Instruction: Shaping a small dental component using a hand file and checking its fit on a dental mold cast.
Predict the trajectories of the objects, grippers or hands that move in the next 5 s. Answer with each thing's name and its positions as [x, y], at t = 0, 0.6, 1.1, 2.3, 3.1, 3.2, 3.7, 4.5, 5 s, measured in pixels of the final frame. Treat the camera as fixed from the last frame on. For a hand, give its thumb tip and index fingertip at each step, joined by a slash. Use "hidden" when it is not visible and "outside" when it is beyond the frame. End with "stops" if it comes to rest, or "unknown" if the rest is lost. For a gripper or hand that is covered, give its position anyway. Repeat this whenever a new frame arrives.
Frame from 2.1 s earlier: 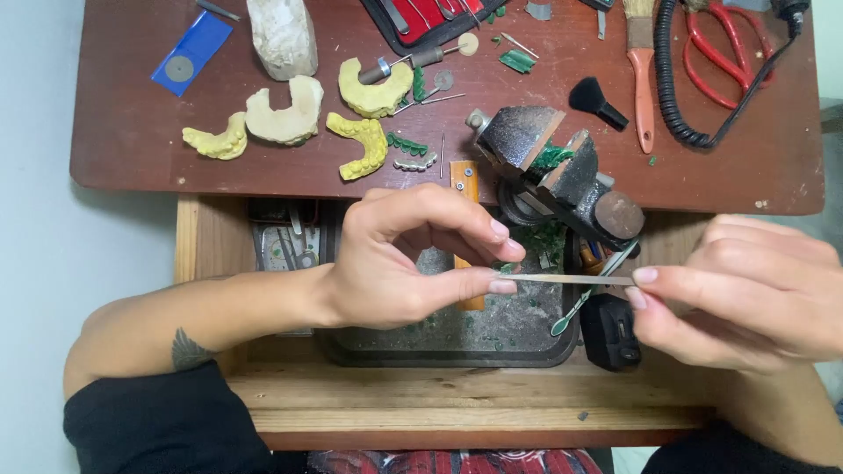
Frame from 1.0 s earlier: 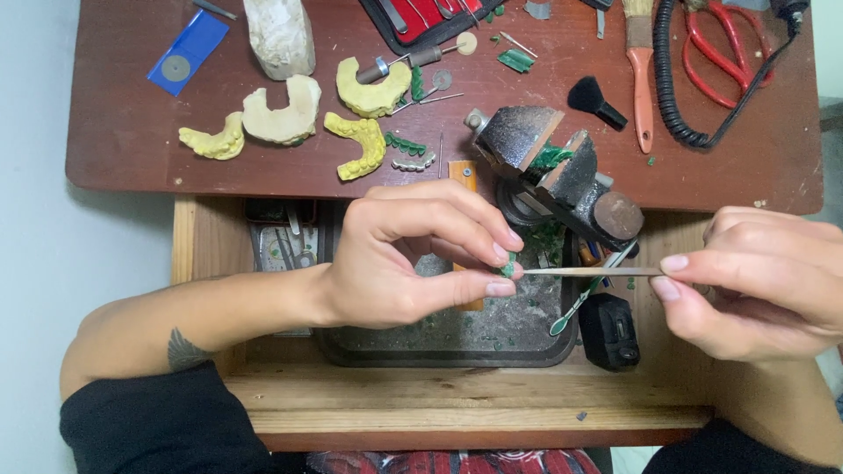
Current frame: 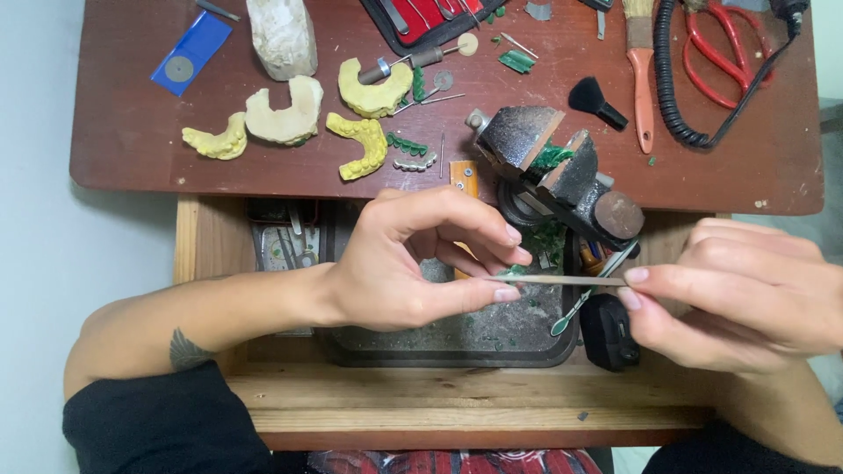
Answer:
thin metal hand file: [590, 280] [613, 268] [584, 284] [580, 276] [610, 268] [622, 272] [604, 283] [620, 286] [620, 278]
small green wax dental piece: [512, 273] [511, 271] [515, 270] [516, 270] [501, 258] [502, 257] [506, 270] stops
left hand: [511, 300]/[513, 243] [506, 289]/[512, 236] [507, 287]/[513, 229] [507, 294]/[505, 234] [502, 287]/[487, 255] [499, 286]/[485, 254] [504, 295]/[489, 252] [516, 298]/[503, 260] [509, 293]/[489, 252]
right hand: [619, 285]/[632, 273] [647, 275]/[665, 259] [614, 293]/[631, 275] [612, 282]/[631, 270] [646, 276]/[659, 260] [653, 279]/[669, 264] [637, 293]/[649, 279] [653, 296]/[668, 279] [653, 287]/[666, 274]

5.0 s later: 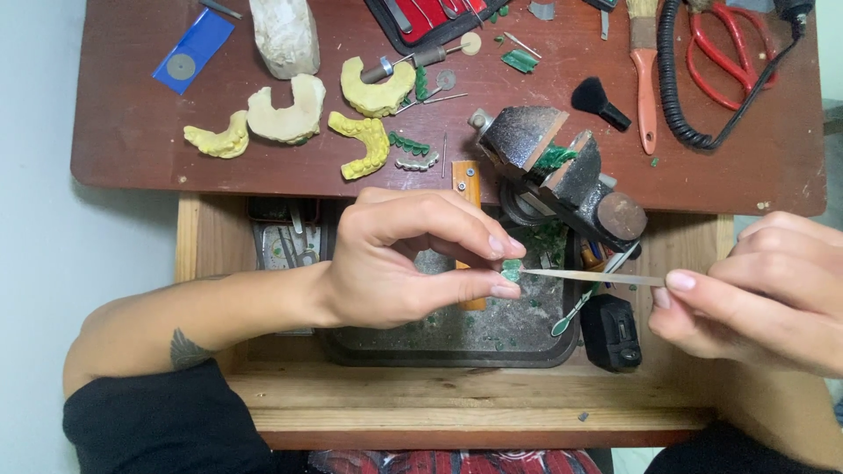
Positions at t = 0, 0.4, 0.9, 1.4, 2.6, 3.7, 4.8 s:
thin metal hand file: [624, 279] [598, 278] [626, 275] [616, 276] [604, 263] [640, 258] [586, 268]
left hand: [513, 294]/[494, 253] [515, 295]/[500, 260] [503, 287]/[490, 251] [503, 288]/[495, 252] [500, 279]/[492, 241] [503, 278]/[496, 238] [511, 283]/[506, 255]
right hand: [657, 289]/[671, 276] [620, 301]/[642, 278] [657, 288]/[675, 271] [643, 298]/[664, 273] [637, 257]/[647, 246] [673, 255]/[679, 239] [611, 265]/[619, 252]

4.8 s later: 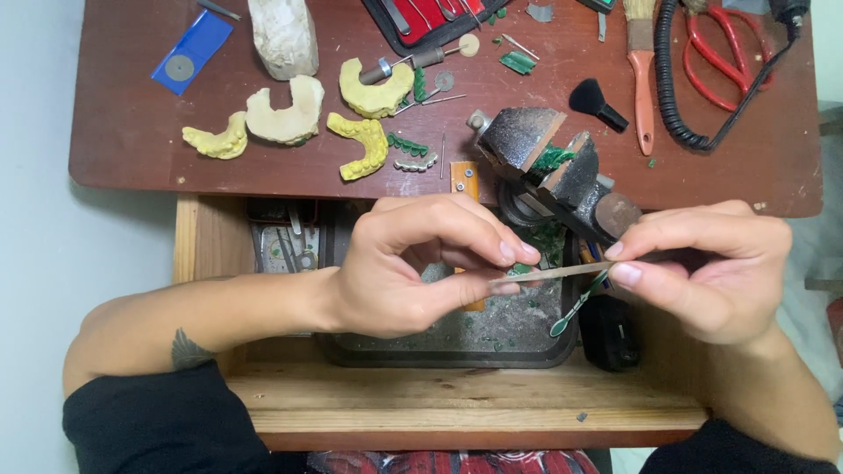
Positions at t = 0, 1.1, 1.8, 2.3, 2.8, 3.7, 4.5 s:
thin metal hand file: [585, 269] [609, 262] [588, 268] [632, 263] [610, 263] [602, 265] [616, 276]
small green wax dental piece: [519, 270] [518, 268] [519, 266] [515, 269] [511, 271] [510, 279] [513, 287]
left hand: [509, 284]/[504, 256] [504, 285]/[498, 252] [511, 289]/[505, 249] [509, 290]/[498, 254] [512, 291]/[495, 257] [518, 297]/[513, 269] [519, 311]/[510, 278]
right hand: [609, 266]/[618, 253] [638, 259]/[646, 245] [616, 265]/[627, 252] [660, 261]/[669, 242] [641, 258]/[648, 244] [634, 260]/[642, 246] [641, 273]/[651, 254]

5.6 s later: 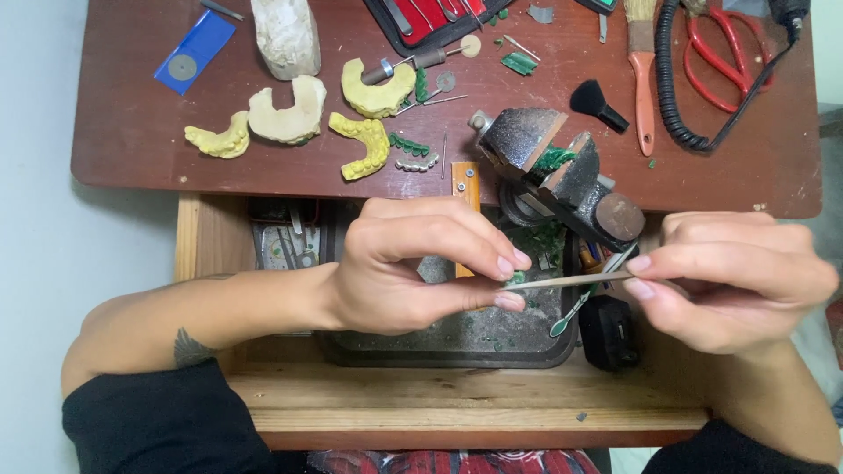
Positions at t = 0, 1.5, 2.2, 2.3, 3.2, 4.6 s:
left hand: [521, 309]/[505, 273] [520, 293]/[516, 263] [516, 295]/[512, 265] [515, 293]/[513, 263] [506, 288]/[512, 251] [505, 312]/[508, 261]

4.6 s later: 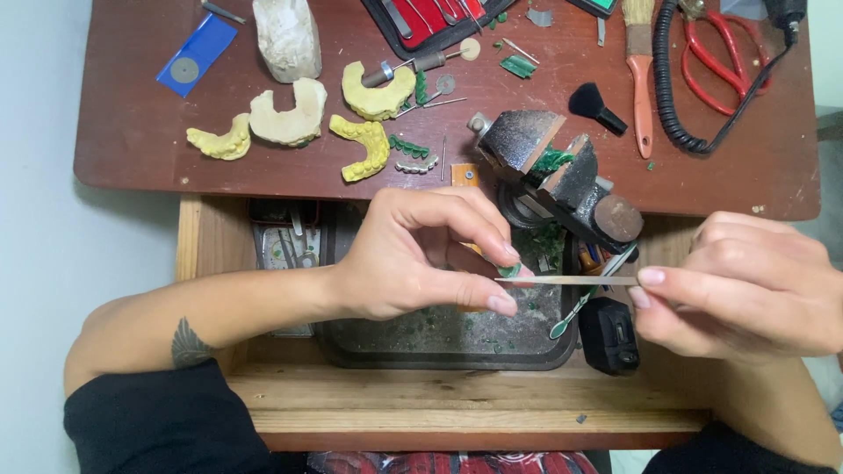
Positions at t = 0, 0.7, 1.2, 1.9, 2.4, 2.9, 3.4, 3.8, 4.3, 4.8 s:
thin metal hand file: [601, 280] [624, 262] [593, 272] [587, 277] [578, 283] [579, 278] [581, 270] [619, 259] [604, 273] [579, 285]
left hand: [503, 313]/[506, 262] [492, 294]/[480, 264] [507, 308]/[485, 267] [508, 311]/[488, 271] [511, 314]/[493, 275] [514, 309]/[490, 271] [515, 296]/[491, 270] [512, 297]/[492, 264] [508, 311]/[487, 259] [516, 314]/[495, 270]
right hand: [632, 287]/[642, 267] [657, 265]/[670, 250] [619, 268]/[631, 252] [613, 276]/[629, 258] [599, 284]/[617, 266] [608, 273]/[622, 259] [606, 265]/[617, 258] [650, 258]/[658, 241] [634, 270]/[645, 255] [606, 290]/[621, 270]

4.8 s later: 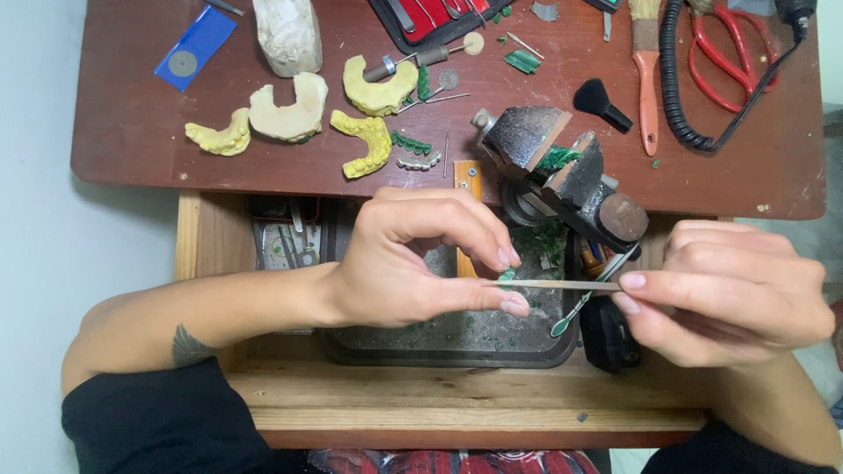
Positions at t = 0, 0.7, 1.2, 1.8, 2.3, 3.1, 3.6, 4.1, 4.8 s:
thin metal hand file: [586, 286] [601, 290] [581, 283] [700, 178] [608, 125] [622, 159] stops
small green wax dental piece: [507, 276] [507, 279] [508, 277] [514, 304] [526, 276] [517, 228] [499, 240] [505, 244] [514, 249]
small black dusting brush: [601, 105] [601, 105] [601, 105] [601, 105] [601, 105] [657, 114] [539, 262] [540, 260] [584, 281]
left hand: [523, 314]/[502, 270] [528, 307]/[501, 272] [528, 301]/[502, 270] [524, 312]/[520, 303] [521, 287]/[534, 267] [510, 239]/[514, 224] [500, 243]/[523, 171] [506, 262]/[523, 199] [510, 261]/[517, 200]
right hand: [613, 290]/[629, 271] [624, 300]/[635, 280] [606, 293]/[623, 274] [738, 197]/[748, 177] [622, 133]/[626, 129] [662, 124]/[672, 105] [556, 289]/[549, 263] [558, 297]/[554, 270] [585, 302]/[590, 283]

